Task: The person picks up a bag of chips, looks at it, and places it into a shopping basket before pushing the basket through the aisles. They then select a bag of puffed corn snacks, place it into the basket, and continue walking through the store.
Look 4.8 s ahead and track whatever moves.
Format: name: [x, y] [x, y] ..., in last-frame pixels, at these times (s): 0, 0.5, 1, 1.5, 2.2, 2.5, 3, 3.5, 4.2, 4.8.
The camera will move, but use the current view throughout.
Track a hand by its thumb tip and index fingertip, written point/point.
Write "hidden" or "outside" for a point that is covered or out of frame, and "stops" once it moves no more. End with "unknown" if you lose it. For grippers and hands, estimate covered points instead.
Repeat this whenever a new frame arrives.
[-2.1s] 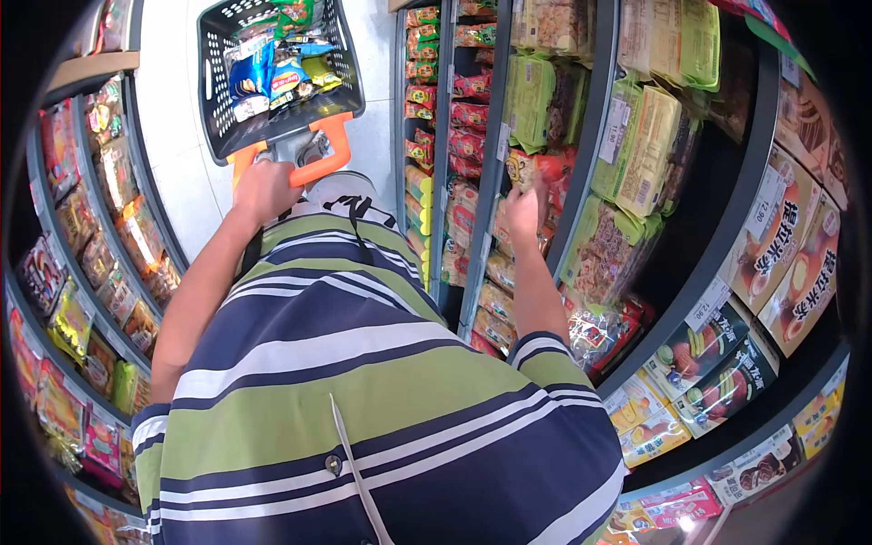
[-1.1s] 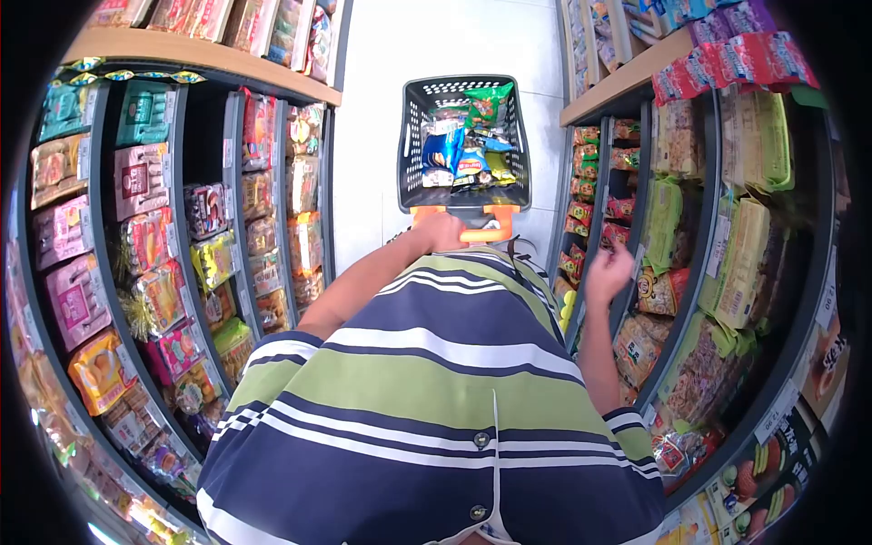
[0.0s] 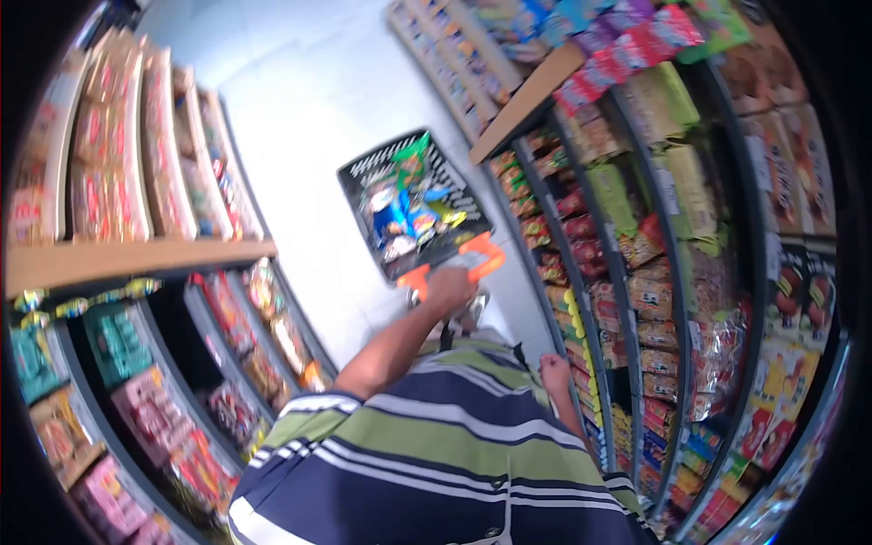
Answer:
black shopping basket with orange handle: [413, 207] [435, 218] [447, 263] [450, 308] [408, 323] [396, 294] [424, 282] [469, 278] [447, 251] [459, 254]
left hand: [475, 281]/[462, 285] [471, 303]/[461, 297] [466, 349]/[461, 343] [445, 385]/[438, 378] [436, 393]/[431, 384] [406, 383]/[411, 375] [394, 338]/[394, 329] [357, 293]/[368, 263] [314, 226]/[315, 223] [287, 180]/[293, 187]
right hand: [543, 357]/[540, 361] [535, 373]/[535, 377] [524, 414]/[524, 419] [524, 422]/[525, 426] [438, 403]/[440, 385] [422, 376]/[429, 358] [403, 340]/[409, 333] [400, 311]/[406, 312] [425, 263]/[430, 276] [462, 247]/[464, 261]

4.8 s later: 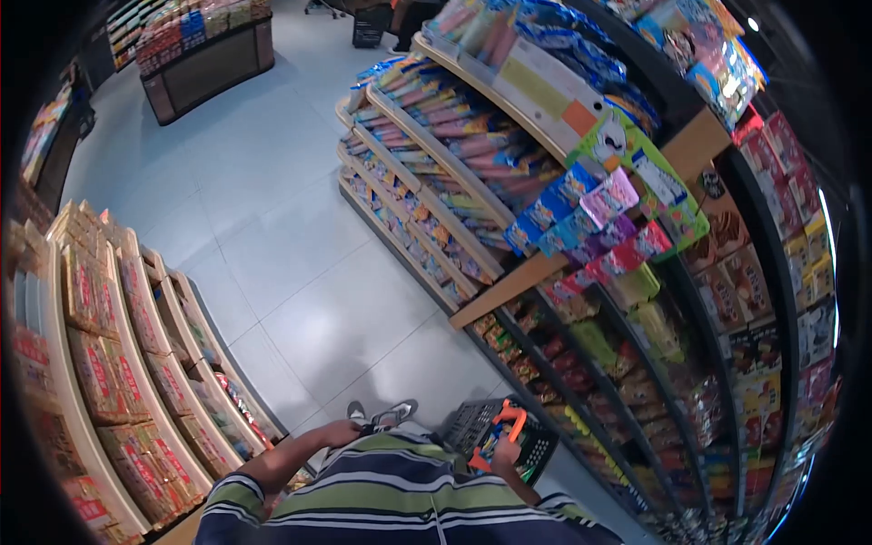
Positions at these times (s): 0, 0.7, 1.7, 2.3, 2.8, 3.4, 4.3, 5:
black shopping basket with orange handle: [500, 439] [547, 460] [575, 457] [573, 461] [576, 481] [579, 503] [607, 501] [619, 509]
left hand: [362, 437]/[362, 437] [453, 412]/[451, 412] [527, 364]/[523, 362] [552, 384]/[548, 382] [549, 457]/[553, 458] [565, 474]/[564, 472] [579, 494]/[575, 492] [598, 500]/[595, 500]
right hand: [502, 435]/[504, 441] [521, 440]/[517, 445] [540, 460]/[536, 465] [541, 453]/[533, 460] [556, 460]/[548, 465] [568, 472]/[559, 478] [582, 500]/[575, 503] [601, 506]/[594, 510]

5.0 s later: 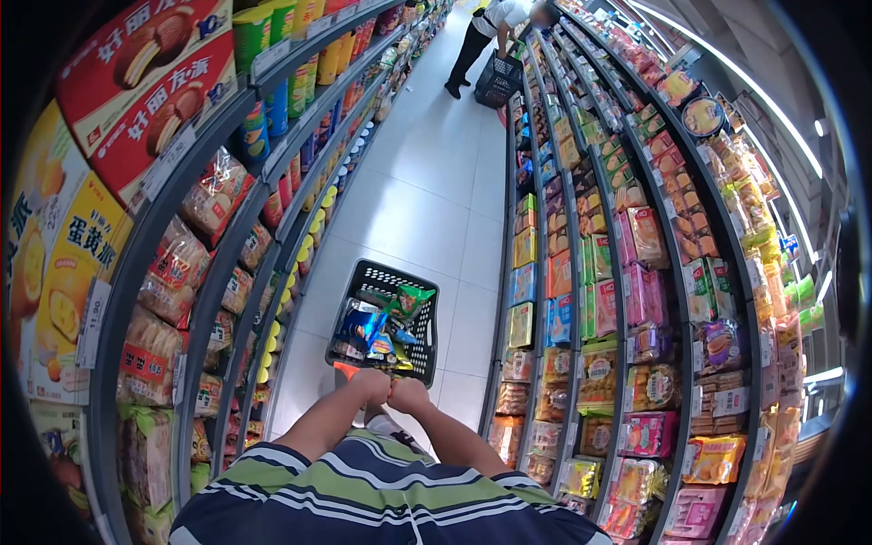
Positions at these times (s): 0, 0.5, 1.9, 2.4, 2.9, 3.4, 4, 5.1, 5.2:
black shopping basket with orange handle: [384, 324] [408, 282] [418, 214] [419, 194] [428, 177] [440, 165] [445, 157] [431, 126] [432, 124]
left hand: [380, 397]/[379, 393] [392, 347]/[387, 345] [416, 269]/[410, 272] [412, 245]/[409, 247] [423, 220]/[418, 222] [426, 201]/[421, 203] [425, 185]/[420, 187] [439, 150]/[434, 154] [439, 147]/[435, 150]
right hand: [388, 395]/[396, 394] [401, 346]/[408, 347] [423, 268]/[428, 273] [419, 248]/[424, 252] [429, 224]/[433, 228] [436, 200]/[438, 203] [442, 189]/[445, 185] [445, 159]/[448, 160] [444, 157]/[447, 159]

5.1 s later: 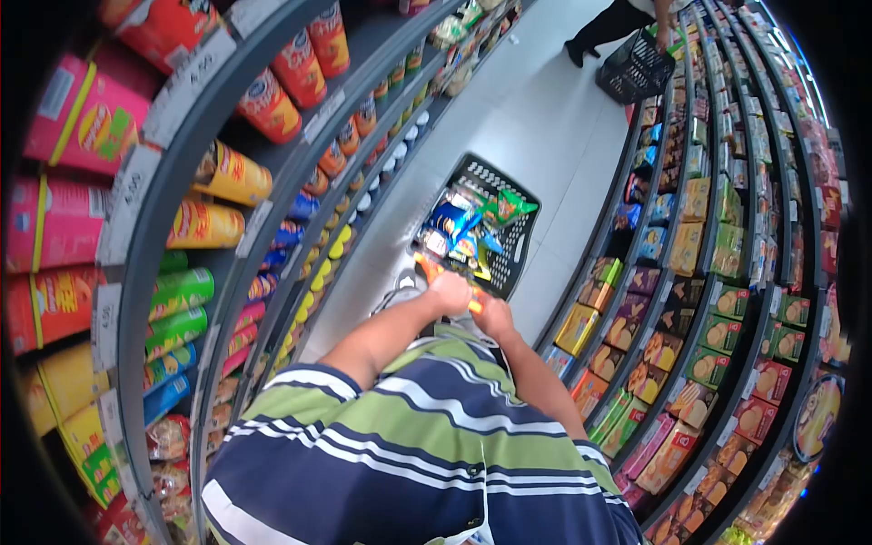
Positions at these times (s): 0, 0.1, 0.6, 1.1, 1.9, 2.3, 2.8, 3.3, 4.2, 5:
black shopping basket with orange handle: [477, 226] [480, 219] [509, 191] [543, 170] [565, 132] [560, 105] [555, 89] [563, 79] [580, 53] [569, 25]
left hand: [462, 300]/[456, 299] [465, 294]/[460, 293] [489, 257]/[484, 254] [506, 212]/[500, 207] [533, 159]/[527, 155] [547, 141]/[541, 143] [555, 134]/[551, 135] [562, 120]/[558, 122] [571, 79]/[566, 80] [576, 50]/[575, 52]
right hand: [471, 308]/[478, 303] [473, 301]/[480, 297] [499, 263]/[502, 260] [519, 224]/[524, 225] [544, 173]/[544, 176] [556, 152]/[558, 156] [565, 144]/[567, 144] [574, 128]/[575, 129] [583, 87]/[584, 87] [586, 61]/[586, 60]

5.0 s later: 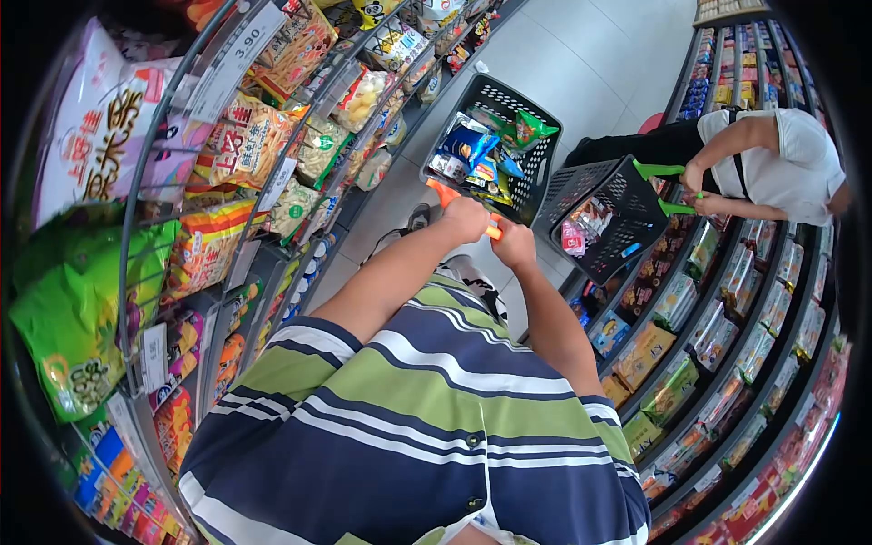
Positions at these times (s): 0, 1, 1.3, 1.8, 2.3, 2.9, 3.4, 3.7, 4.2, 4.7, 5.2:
black shopping basket with orange handle: [492, 147] [546, 87] [563, 84] [581, 68] [601, 36] [613, 22] [639, 22] [648, 20] [653, 5] [640, 1] outside
blue bag of chips: [467, 142] [467, 142] [467, 142] [467, 142] [467, 142] [467, 142] [467, 142] [467, 142] [467, 142] [613, 4] outside
left hand: [473, 227]/[473, 226] [511, 143]/[508, 143] [518, 123]/[515, 121] [538, 95]/[535, 95] [569, 61]/[563, 61] [591, 44]/[587, 45] [610, 29]/[606, 28] [619, 19]/[615, 16] [632, 7]/[623, 4] [629, 23]/[622, 8] [629, 1]/outside
right hand: [495, 235]/[498, 230] [531, 155]/[536, 154] [536, 134]/[540, 135] [554, 109]/[558, 109] [581, 76]/[582, 78] [605, 59]/[607, 60] [628, 40]/[628, 41] [634, 32]/[633, 32] [645, 21]/[648, 22] [655, 15]/[662, 16] [663, 10]/[667, 12]

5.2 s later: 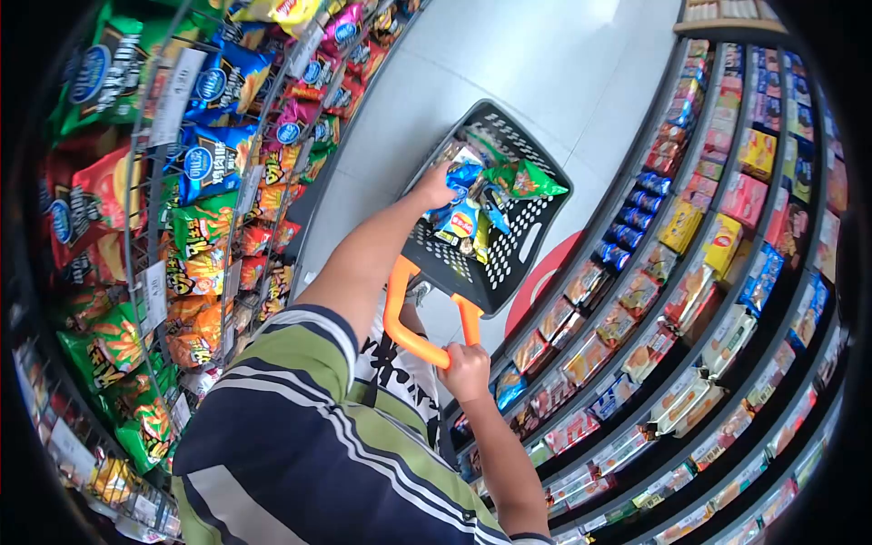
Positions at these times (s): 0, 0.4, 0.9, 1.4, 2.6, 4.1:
black shopping basket with orange handle: [484, 207] [500, 209] [522, 209] [532, 194] [497, 157] [485, 132]
blue bag of chips: [461, 177] [465, 163] [404, 178] [395, 149] [254, 122] [241, 95]
left hand: [456, 194]/[452, 162] [442, 215]/[461, 184] [361, 314]/[397, 267] [329, 275]/[369, 239] [247, 179]/[222, 140] [218, 122]/[224, 128]
right hand: [440, 354]/[451, 358] [467, 322]/[479, 321] [489, 292]/[494, 282] [500, 280]/[505, 267] [502, 251]/[507, 241] [509, 247]/[509, 227]

